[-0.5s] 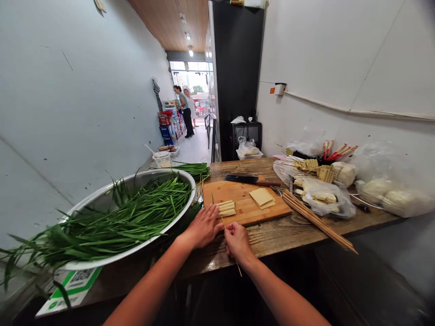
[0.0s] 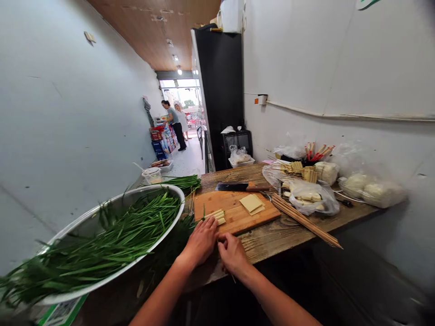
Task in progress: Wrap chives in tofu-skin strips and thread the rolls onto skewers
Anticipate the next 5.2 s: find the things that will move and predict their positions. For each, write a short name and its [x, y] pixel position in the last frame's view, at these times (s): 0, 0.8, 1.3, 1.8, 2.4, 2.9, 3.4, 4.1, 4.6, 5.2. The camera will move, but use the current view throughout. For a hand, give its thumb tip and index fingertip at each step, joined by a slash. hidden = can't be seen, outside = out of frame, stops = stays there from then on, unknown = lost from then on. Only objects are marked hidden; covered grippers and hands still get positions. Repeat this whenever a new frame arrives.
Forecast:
bamboo skewer: hidden hidden hidden [319, 232] [345, 244] [306, 251] [256, 259] [241, 226] [259, 240] [248, 257]
bunch of long chive leaves: [178, 239] [175, 244] [176, 249] [176, 249] [176, 249] [176, 249] [176, 249] [182, 237] stops
left hand: [217, 232]/[220, 220] [217, 213]/[218, 210] [316, 235]/[311, 234] [321, 236]/[317, 222] [320, 236]/[317, 223] [322, 237]/[318, 220] [221, 225]/[227, 217] [221, 223]/[224, 216] stops
right hand: [222, 244]/[219, 243] [329, 229]/[325, 232] [325, 230]/[324, 235] [334, 234]/[336, 239] [355, 247]/[364, 259] unknown

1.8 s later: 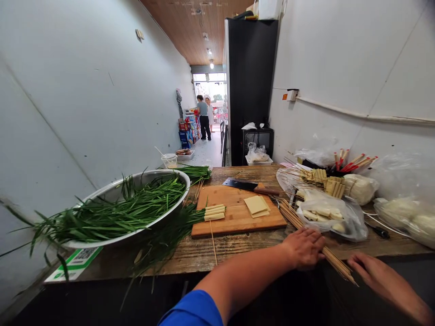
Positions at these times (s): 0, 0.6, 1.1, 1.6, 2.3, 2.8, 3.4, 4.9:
bamboo skewer: [326, 254] [359, 277] [302, 270] [241, 262] [237, 224] [252, 243] [236, 257] [229, 249]
bunch of long chive leaves: [174, 232] [174, 232] [174, 232] [174, 232] [182, 221] stops
left hand: [327, 258]/[327, 242] [325, 258]/[326, 242] [328, 260]/[328, 240] [213, 218]/[222, 212] [218, 217]/[223, 210] stops
right hand: [346, 261]/[347, 268] [371, 285]/[382, 303] unknown

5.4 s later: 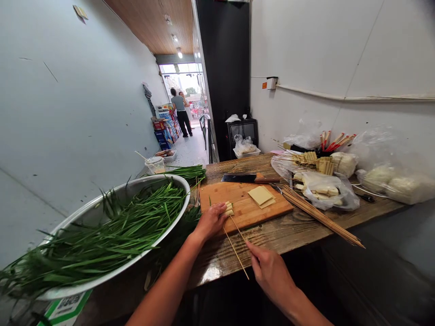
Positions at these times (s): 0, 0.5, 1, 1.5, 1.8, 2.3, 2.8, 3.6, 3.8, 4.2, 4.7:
bamboo skewer: [249, 247] [248, 247] [246, 246] [245, 246] [245, 246] [243, 241] [242, 239] [240, 236] [239, 235] [238, 233] [238, 230]
right hand: [254, 255]/[244, 243] [252, 253]/[242, 244] [250, 250]/[241, 241] [246, 248]/[238, 240] [246, 246]/[238, 240] [246, 242]/[238, 243] [245, 239]/[237, 241] [242, 236]/[236, 236] [241, 236]/[235, 236] [240, 233]/[234, 234] [237, 225]/[233, 229]

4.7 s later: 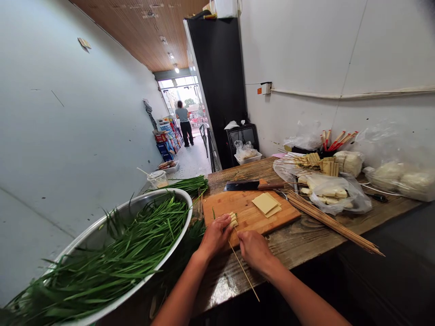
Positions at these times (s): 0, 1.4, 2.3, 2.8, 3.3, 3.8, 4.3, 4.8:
tofu-skin chive rolls: [232, 220] [216, 220] [213, 218] [213, 217] [213, 215] [211, 217] [213, 220] [213, 220]
bamboo skewer: [235, 253] [241, 231] [241, 231] hidden hidden hidden hidden hidden
bamboo skewer: [245, 244] [248, 226] [246, 225] hidden hidden hidden hidden hidden
cleaver with wooden handle: [247, 186] [245, 188] [238, 201] [232, 229] [230, 231] [228, 231] [233, 237] [253, 242]
bunch of long chive leaves: [192, 241] [183, 261] [185, 263] [183, 276] [180, 278] [180, 276] [180, 275] [179, 269]
left hand: [232, 226]/[235, 218] [219, 234]/[218, 219] [214, 232]/[218, 222] [217, 234]/[220, 227] [216, 235]/[221, 229] [216, 234]/[223, 230] [215, 234]/[221, 236] [207, 242]/[213, 247]
right hand: [243, 239]/[240, 243] [259, 197]/[259, 192] [248, 206]/[246, 199] [246, 234]/[241, 227] [244, 237]/[241, 230] [246, 242]/[239, 229] [248, 244]/[245, 237] [270, 249]/[264, 241]

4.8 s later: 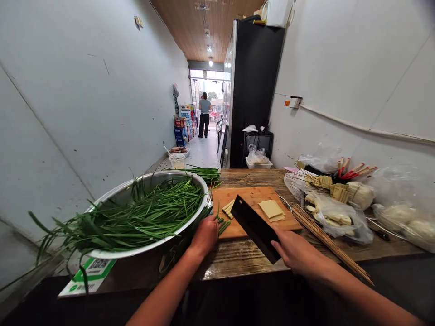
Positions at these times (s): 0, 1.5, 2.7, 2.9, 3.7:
tofu-skin chive rolls: [228, 208] [255, 205] [249, 206] [249, 207] [236, 198]
bamboo skewer: hidden [247, 236] [245, 237] [244, 238] [226, 239]
bamboo skewer: hidden [255, 232] [252, 230] [251, 231] [227, 234]
cleaver with wooden handle: [260, 234] [267, 204] hidden hidden hidden
bunch of long chive leaves: [187, 239] [203, 216] stops
left hand: [215, 224]/[219, 230] [247, 211]/[247, 205] [245, 212]/[247, 208] [244, 213]/[247, 208] [230, 211]/[226, 186]
right hand: [274, 243]/[269, 236] [277, 221]/[272, 213] unknown

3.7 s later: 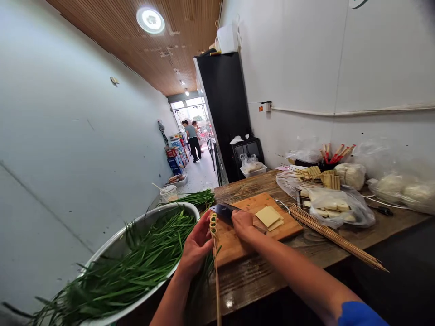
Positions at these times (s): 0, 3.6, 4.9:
tofu-skin chive rolls: [213, 225] [334, 170] [330, 159]
left hand: [215, 238]/[209, 212] [278, 210]/[283, 196] [313, 165]/[309, 169]

